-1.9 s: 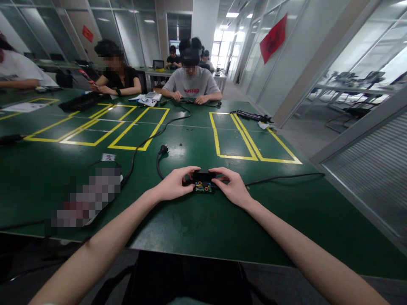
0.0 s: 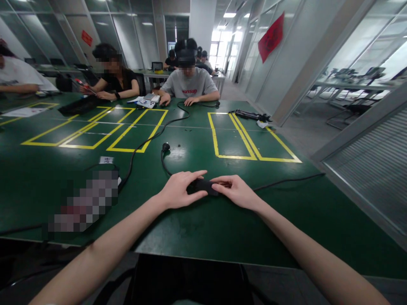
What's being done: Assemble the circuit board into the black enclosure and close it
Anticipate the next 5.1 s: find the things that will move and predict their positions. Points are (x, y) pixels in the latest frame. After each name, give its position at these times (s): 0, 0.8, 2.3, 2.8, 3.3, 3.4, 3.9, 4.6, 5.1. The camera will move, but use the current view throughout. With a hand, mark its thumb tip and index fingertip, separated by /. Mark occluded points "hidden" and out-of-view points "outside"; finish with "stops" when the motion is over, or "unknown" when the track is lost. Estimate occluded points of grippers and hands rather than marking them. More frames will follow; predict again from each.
green circuit board with power cord: hidden hidden hidden hidden (272, 155) (272, 155) (280, 154) (230, 164) (205, 195)
black enclosure lid: (203, 185) (214, 185) (263, 151) (277, 151) (278, 150) (280, 152) hidden hidden hidden
black enclosure base: (205, 193) (212, 193) (261, 155) (275, 155) (272, 160) (273, 160) (270, 157) (222, 168) (198, 207)
left hand: (206, 192)/(207, 174) (206, 192)/(213, 182) (207, 196)/(211, 193) (207, 196)/(210, 193) (205, 195)/(208, 193) (205, 195)/(208, 194) (205, 195)/(207, 195) (205, 191)/(208, 187) (205, 209)/(205, 189)
right hand: (210, 186)/(207, 186) (215, 174)/(217, 182) (259, 154)/(269, 155) (270, 154)/(278, 154) (285, 149)/(283, 150) (287, 151)/(288, 150) (273, 153)/(288, 143) (229, 169)/(230, 161) (208, 199)/(200, 189)

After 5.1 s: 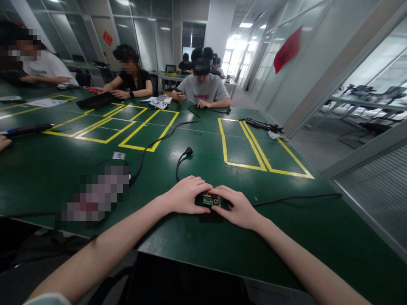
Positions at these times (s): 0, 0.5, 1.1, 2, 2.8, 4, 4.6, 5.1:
green circuit board with power cord: (212, 200) (207, 197) (209, 196) (208, 187) (208, 195) stops
black enclosure base: (209, 216) (209, 216) (209, 216) (209, 216) (214, 202) (209, 201) stops
left hand: (211, 214)/(211, 194) (211, 214)/(214, 191) (201, 194)/(201, 194) (199, 182)/(197, 185) (198, 194)/(197, 196) (199, 192)/(195, 196) (201, 193)/(199, 195) (197, 192)/(193, 196)
right hand: (215, 205)/(207, 194) (212, 201)/(212, 195) (214, 201)/(211, 191) (222, 190)/(220, 190) (219, 198)/(222, 201) (214, 204)/(219, 201) (220, 197)/(218, 198) (222, 198)/(223, 204)

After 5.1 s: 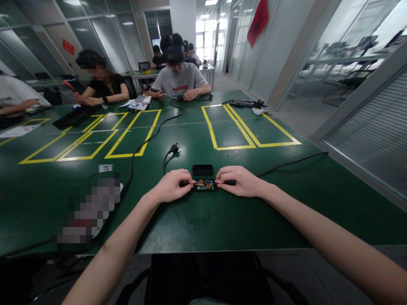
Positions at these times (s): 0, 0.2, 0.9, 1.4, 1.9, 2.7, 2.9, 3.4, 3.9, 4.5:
black enclosure lid: (203, 169) (203, 169) (204, 174) (204, 175) (205, 182) (211, 184) (211, 181) (210, 182) (212, 180) (217, 171)
black enclosure base: (205, 190) (205, 189) (205, 189) (205, 189) (205, 189) (211, 191) (211, 189) (210, 188) (213, 185) (217, 175)
left hand: (193, 185)/(190, 190) (191, 174)/(192, 177) (195, 177)/(194, 172) (195, 179)/(194, 175) (199, 182)/(197, 180) (207, 182)/(202, 183) (211, 196)/(210, 175) (209, 190)/(207, 179) (210, 188)/(208, 175) (212, 187)/(214, 166)
right hand: (218, 185)/(221, 190) (218, 172)/(213, 169) (212, 176)/(210, 170) (213, 178)/(210, 174) (212, 184)/(210, 183) (210, 177)/(212, 185) (212, 171)/(219, 186) (212, 190)/(208, 182) (213, 188)/(211, 181) (220, 174)/(226, 172)

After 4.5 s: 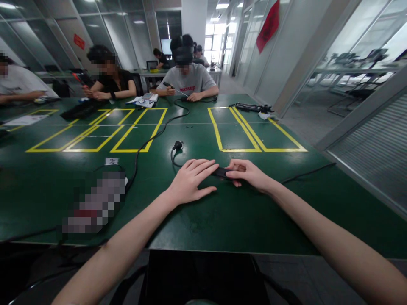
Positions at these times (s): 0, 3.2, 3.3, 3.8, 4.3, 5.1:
green circuit board with power cord: hidden (286, 143) (280, 144) (255, 149) (203, 202) (205, 183)
black enclosure lid: (222, 171) hidden hidden hidden hidden (203, 172)
black enclosure base: (221, 176) (274, 146) (270, 147) (247, 152) (206, 195) (206, 195)
left hand: (216, 187)/(219, 167) (209, 187)/(212, 182) (210, 186)/(207, 184) (209, 176)/(191, 191) (208, 191)/(189, 188) (194, 188)/(198, 184)
right hand: (225, 175)/(230, 173) (282, 142)/(290, 135) unknown

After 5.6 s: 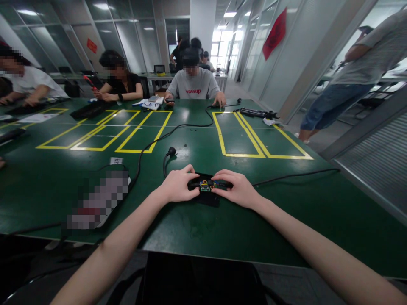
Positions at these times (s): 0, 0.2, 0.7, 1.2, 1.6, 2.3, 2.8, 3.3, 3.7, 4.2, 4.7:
green circuit board with power cord: (206, 186) (206, 186) (207, 184) (208, 182) (206, 181) (207, 181) (207, 182) (208, 184) (206, 195) (206, 192) (206, 191)
left hand: (198, 189)/(199, 180) (197, 189)/(200, 177) (198, 190)/(201, 174) (200, 192)/(203, 177) (202, 192)/(203, 172) (200, 187)/(204, 177) (194, 184)/(193, 183) (196, 186)/(193, 185) (193, 198)/(188, 195) (197, 193)/(193, 194) (196, 191)/(196, 193)
right hand: (212, 189)/(210, 183) (212, 188)/(210, 183) (214, 187)/(210, 182) (215, 185)/(211, 180) (212, 183)/(209, 180) (209, 185)/(207, 176) (221, 184)/(221, 183) (222, 183)/(224, 186) (221, 195)/(223, 198) (217, 186)/(222, 193) (216, 186)/(222, 193)

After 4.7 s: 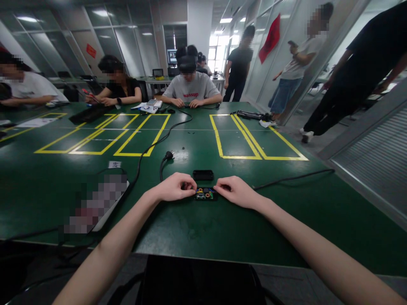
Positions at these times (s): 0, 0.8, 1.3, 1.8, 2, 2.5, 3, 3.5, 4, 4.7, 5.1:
black enclosure lid: (203, 175) (203, 175) (204, 174) (203, 177) (203, 179) (203, 180) (203, 180) (205, 188) stops
left hand: (194, 193)/(194, 195) (192, 195)/(193, 195) (190, 180)/(194, 179) (193, 180)/(194, 174) (192, 181)/(193, 176) (192, 182)/(193, 176) (191, 183)/(193, 178) (194, 181)/(193, 183) (202, 184)/(198, 186) (201, 183)/(204, 184) (200, 200)/(203, 190)
right hand: (214, 188)/(220, 195) (213, 188)/(219, 195) (213, 178)/(213, 178) (210, 180)/(209, 173) (210, 182)/(208, 175) (210, 183)/(208, 177) (210, 184)/(208, 178) (215, 181)/(211, 183) (208, 185)/(207, 185) (213, 184)/(208, 184) (210, 196)/(207, 194)

